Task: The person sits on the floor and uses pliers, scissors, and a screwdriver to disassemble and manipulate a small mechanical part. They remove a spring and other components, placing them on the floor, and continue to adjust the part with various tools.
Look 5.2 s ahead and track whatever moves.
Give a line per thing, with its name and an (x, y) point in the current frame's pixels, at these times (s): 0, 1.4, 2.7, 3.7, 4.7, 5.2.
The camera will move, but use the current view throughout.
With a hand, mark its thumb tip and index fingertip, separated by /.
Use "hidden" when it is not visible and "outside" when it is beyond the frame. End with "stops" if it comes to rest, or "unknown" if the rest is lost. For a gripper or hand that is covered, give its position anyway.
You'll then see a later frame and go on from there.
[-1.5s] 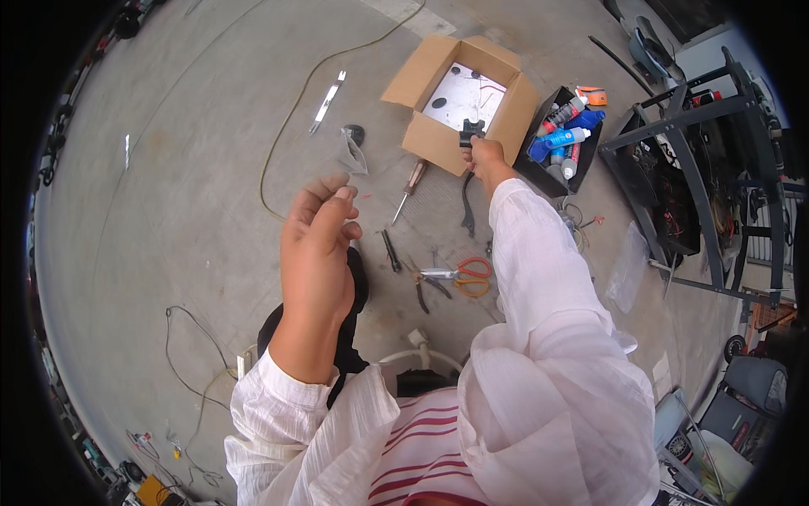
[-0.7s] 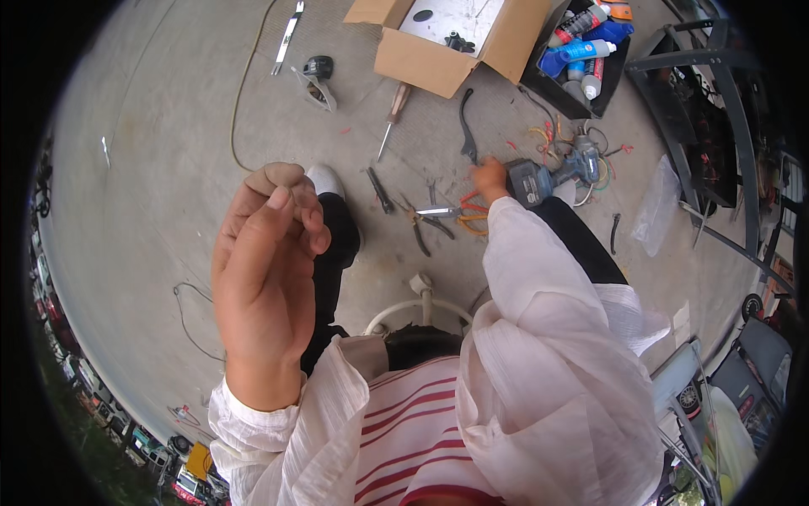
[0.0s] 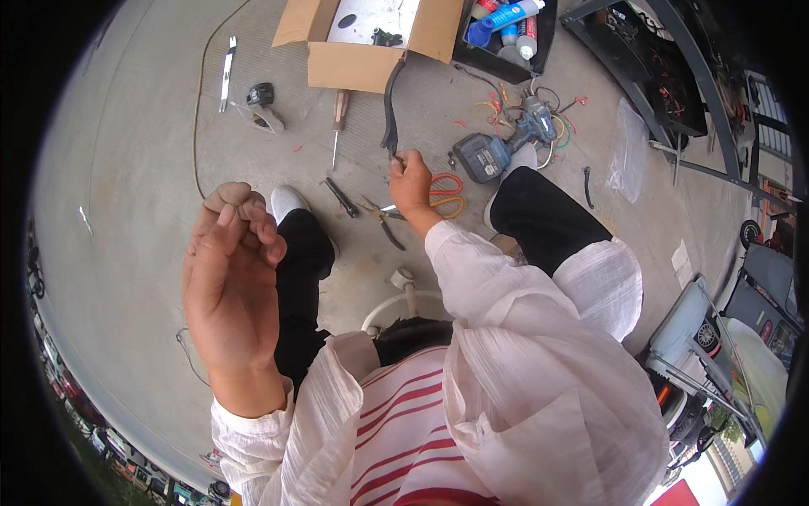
curved black brake lever: (389, 111) (361, 9) stops
blue cordless impact wrench: (508, 142) (509, 139) (602, 233) (593, 245) stops
black brake lever with pivot pin: (588, 187) (588, 187) (588, 187) (587, 184) (510, 253) (448, 211)
left hand: (216, 218)/(248, 187) (300, 157)/(318, 144) (296, 170)/(313, 153) (350, 129)/(355, 128) (436, 225)/(442, 214) (410, 183)/(418, 129)
right hand: (393, 160)/(399, 156) (503, 141)/(526, 146) (600, 235)/(603, 239) (573, 201)/(576, 201) (547, 294)/(535, 257) (491, 253)/(472, 245)

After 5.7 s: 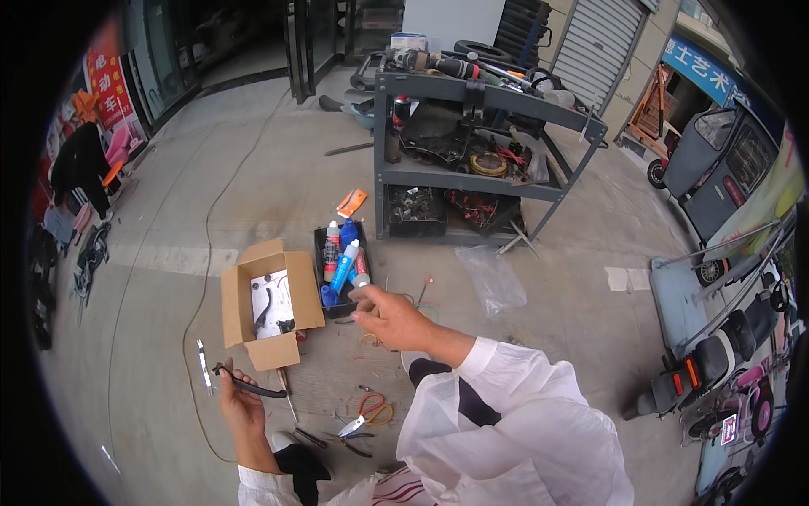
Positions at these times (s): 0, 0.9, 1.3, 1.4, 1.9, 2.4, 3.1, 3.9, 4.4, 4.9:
black brake lever with pivot pin: (249, 385) (244, 387) (253, 350) (257, 341) (268, 321) (287, 330) (291, 290) (310, 361) (304, 415) (307, 431)
metal hammer: hidden hidden (492, 63) (494, 64) (516, 38) (475, 318) (463, 337) stops
left hand: (225, 369)/(234, 358) (225, 372)/(230, 373) (233, 338)/(239, 340) (237, 329)/(243, 331) (266, 310)/(270, 316) (296, 331)/(297, 337) (298, 290)/(300, 297) (314, 372)/(312, 370) (308, 417)/(306, 414) (322, 440)/(323, 436)
right hand: (364, 311)/(364, 293) (513, 63)/(511, 57) (503, 74)/(502, 66) (500, 71)/(499, 61) (525, 49)/(541, 53) (481, 339)/(492, 344) (500, 68)/(515, 61) (544, 125)/(554, 127) (587, 271)/(578, 270) (399, 340)/(403, 327)

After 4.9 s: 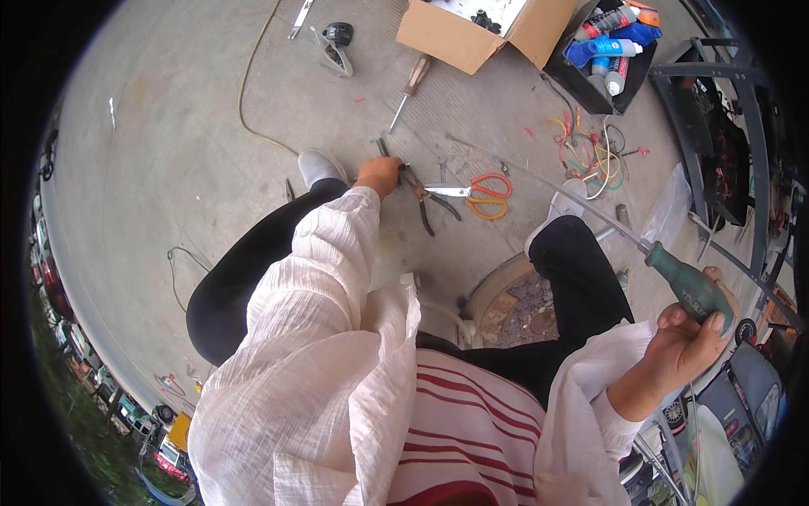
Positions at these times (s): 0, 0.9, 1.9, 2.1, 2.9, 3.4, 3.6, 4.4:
green-handled screwdriver: (647, 250) (649, 244) (629, 240) (628, 243) (626, 244) (626, 248) (616, 238) (413, 79)
black-handled pliers: (426, 197) (426, 197) (426, 197) (426, 197) (426, 197) (419, 215) (414, 201) (414, 201)
black utility knife: (400, 157) (400, 157) (400, 157) (400, 157) (400, 157) (458, 183) (446, 173) (446, 173)
left hand: (390, 171)/(395, 167) (379, 166)/(380, 165) (378, 162)/(377, 156) (379, 163)/(378, 157) (385, 160)/(382, 148) (440, 184)/(428, 177) (415, 145)/(407, 136) (424, 104)/(432, 79)
right hand: (725, 314)/(717, 277) (715, 302)/(712, 278) (684, 294)/(694, 271) (683, 296)/(693, 271) (676, 296)/(689, 275) (679, 303)/(688, 278) (676, 290)/(684, 257) (426, 72)/(435, 52)

